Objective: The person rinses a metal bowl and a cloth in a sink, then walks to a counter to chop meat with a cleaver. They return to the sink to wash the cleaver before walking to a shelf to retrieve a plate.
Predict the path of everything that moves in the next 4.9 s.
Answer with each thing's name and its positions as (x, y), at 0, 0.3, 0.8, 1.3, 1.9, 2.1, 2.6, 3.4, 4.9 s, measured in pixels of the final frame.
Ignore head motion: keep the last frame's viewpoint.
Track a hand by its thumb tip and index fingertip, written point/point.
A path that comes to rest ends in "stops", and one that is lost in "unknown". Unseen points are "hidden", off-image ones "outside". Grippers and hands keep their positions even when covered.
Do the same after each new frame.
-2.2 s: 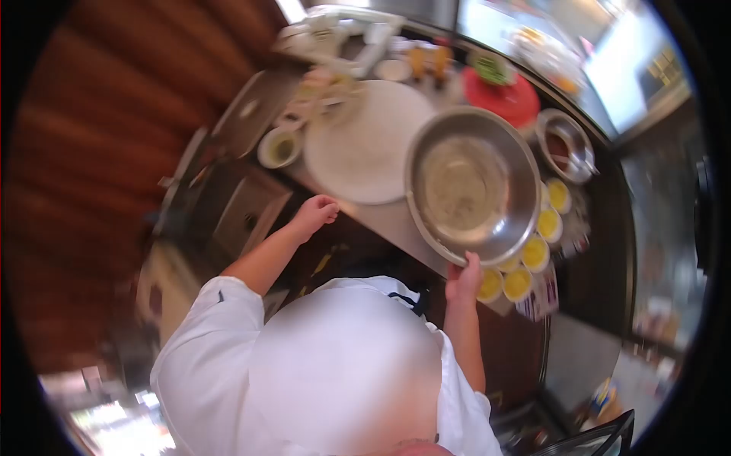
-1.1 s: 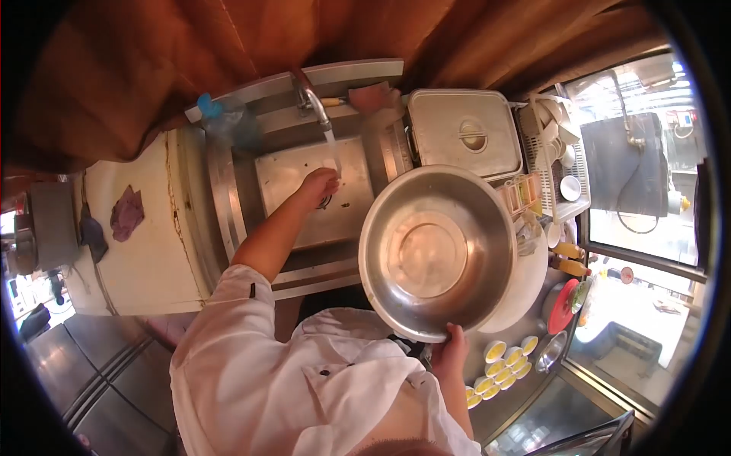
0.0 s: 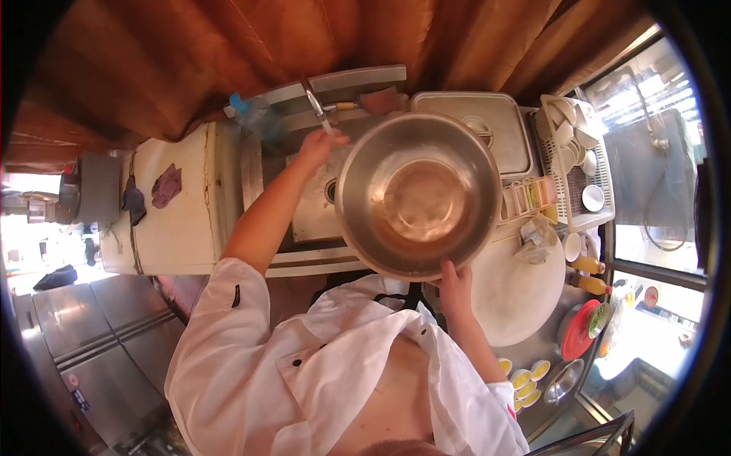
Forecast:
large stainless steel bowl: (418, 196) (368, 181) (332, 192) (336, 185) (336, 185) (336, 185) (341, 193) stops
left hand: (335, 131)/(341, 133) (303, 198)/(307, 194) (298, 211)/(300, 211) (359, 153)/(362, 159) (370, 157)/(375, 159) (343, 154)/(342, 149) (300, 186)/(299, 188) (299, 198)/(298, 197) (302, 212)/(301, 208)
right hand: (446, 259)/(442, 252) (406, 216)/(403, 211) (386, 238)/(391, 237) (396, 358)/(399, 356) (373, 376)/(380, 375) (375, 374)/(382, 374) (382, 370)/(385, 369) (391, 360)/(394, 359) (387, 363)/(389, 363)

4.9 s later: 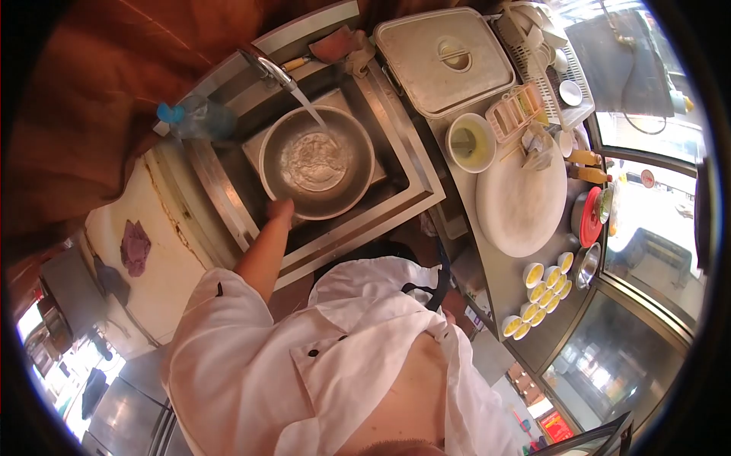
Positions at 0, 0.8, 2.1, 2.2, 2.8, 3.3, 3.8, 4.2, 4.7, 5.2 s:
large stainless steel bowl: (316, 162) (316, 164) (332, 194) (338, 197) (349, 202) (354, 210) (345, 216) stops
left hand: (289, 199)/(284, 195) (287, 202)/(289, 204) (273, 240)/(267, 243) (277, 243)/(271, 246) (292, 237)/(285, 233) (335, 147)/(331, 146) (327, 159)/(319, 162) (344, 148)/(338, 151) (356, 151)/(352, 151) (335, 154)/(332, 152)
right hand: (436, 310)/(436, 309) (438, 302)/(438, 299) (444, 278)/(447, 275) (452, 254)/(451, 250) (404, 203)/(404, 197) (413, 208)/(412, 199) (403, 208)/(403, 201) (408, 211)/(408, 202) (396, 213)/(397, 205) (405, 211)/(404, 203)

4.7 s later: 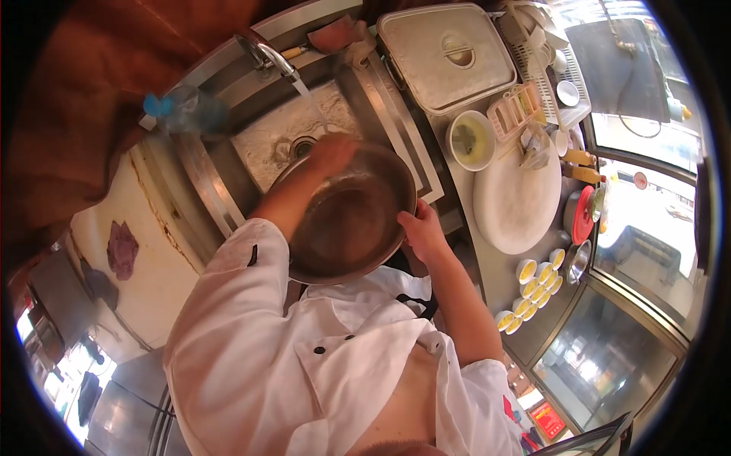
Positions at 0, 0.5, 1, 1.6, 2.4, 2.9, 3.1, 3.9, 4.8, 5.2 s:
large stainless steel bowl: (343, 211) (346, 209) (362, 187) (389, 158) (360, 172) (302, 163) (324, 167) (357, 233) (407, 255) (411, 256)
small white cup of yellow food: (527, 270) (527, 270) (527, 270) (527, 270) (527, 270) (527, 270) (527, 270) (527, 270) (531, 271) (512, 285)
left hand: (354, 146)/(349, 146) (332, 149)/(328, 147) (331, 111)/(329, 115) (314, 71)/(328, 85) (268, 167)/(276, 165) (228, 208)/(223, 191) (266, 219)/(264, 209) (319, 282)/(309, 261) (374, 303)/(371, 305) (385, 297)/(384, 290)
right hand: (399, 213)/(399, 204) (408, 211)/(407, 202) (416, 204)/(416, 195) (402, 229)/(414, 219) (427, 196)/(427, 197) (365, 193)/(363, 194) (411, 167)/(409, 165) (470, 256)/(461, 252) (529, 273)/(551, 269) (508, 288)/(526, 273)

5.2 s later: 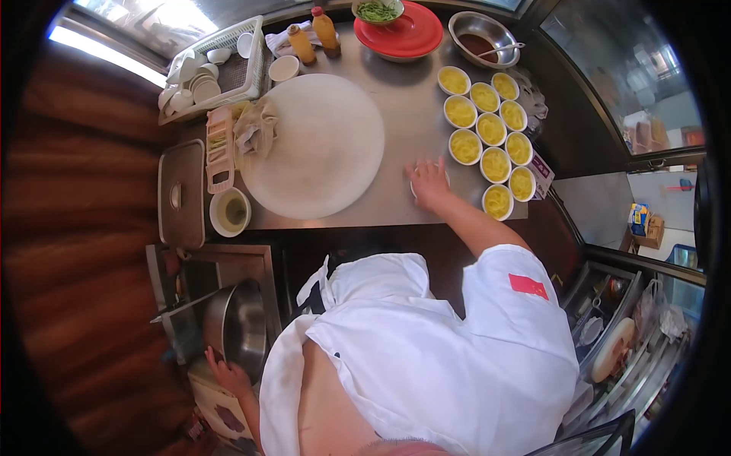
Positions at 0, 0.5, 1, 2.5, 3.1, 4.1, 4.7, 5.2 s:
large stainless steel bowl: (235, 329) (239, 329) (227, 332) (166, 173) (443, 155) (509, 132) stops
small white cup of yellow food: (428, 186) (468, 181) stops
left hand: (226, 364)/(225, 361) (222, 363)/(220, 358) (224, 361)/(224, 362) (157, 226)/(160, 223) (366, 182)/(363, 168) (229, 307)/(231, 305) (203, 278)/(209, 281) (242, 315)/(240, 308)
right hand: (421, 198)/(412, 164) (459, 189)/(447, 169) (437, 210)/(428, 178) (366, 281)/(369, 262) (468, 230)/(462, 225) (477, 209)/(467, 210) (390, 286)/(400, 280) (328, 243)/(337, 237)

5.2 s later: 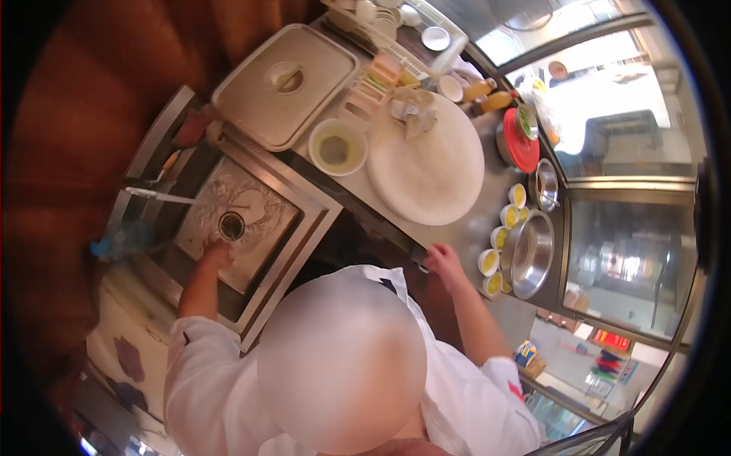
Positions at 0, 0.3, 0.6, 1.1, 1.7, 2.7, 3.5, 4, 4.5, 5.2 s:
beige dishcloth: (412, 112) (412, 112) (412, 107) (453, 116) (219, 237) (201, 197) (213, 200) (189, 224) (199, 223) (191, 206)
left hand: (230, 249)/(228, 239) (238, 265)/(234, 257) (239, 292)/(231, 285) (253, 256)/(247, 246) (208, 291)/(205, 283) (185, 213)/(186, 205) (208, 203)/(202, 198) (182, 218)/(191, 206) (180, 221)/(192, 212) (180, 212)/(182, 203)
right hand: (431, 248)/(430, 246) (414, 130)/(426, 129) (411, 110)/(413, 120) (481, 106)/(461, 94) (218, 221)/(238, 220) (197, 181)/(200, 182) (207, 184)/(203, 190) (191, 229)/(195, 229) (187, 188)/(193, 198) (214, 176)/(218, 190)

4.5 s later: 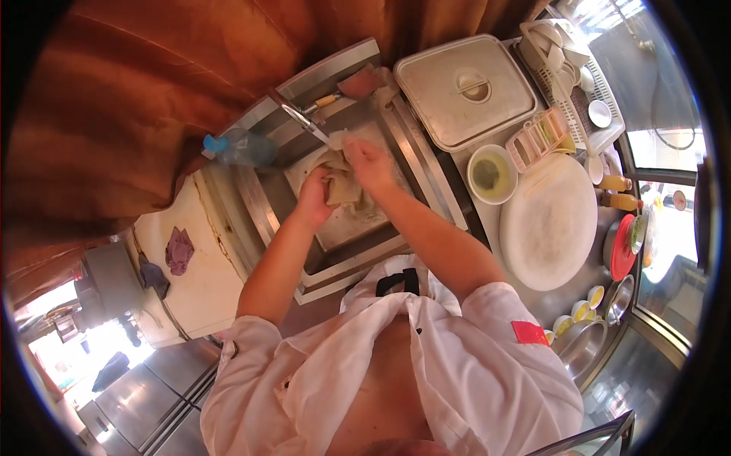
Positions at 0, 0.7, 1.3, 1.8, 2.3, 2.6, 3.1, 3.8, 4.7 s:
beige dishcloth: (342, 177) (342, 157) (334, 169) (351, 165) (356, 167) (347, 162) (343, 174) (360, 148) (337, 163)
left hand: (322, 165)/(337, 163) (331, 158)/(334, 150) (322, 163)/(335, 162) (341, 140)/(349, 142) (348, 143)/(359, 144) (356, 144)/(367, 142) (341, 152)/(337, 147) (361, 152)/(365, 129) (340, 140)/(352, 141)
right hand: (351, 141)/(350, 152) (377, 142)/(370, 155) (330, 130)/(328, 152) (366, 140)/(368, 143) (364, 137)/(368, 139) (365, 138)/(370, 138) (346, 139)/(347, 138) (372, 131)/(356, 143) (345, 139)/(342, 151)

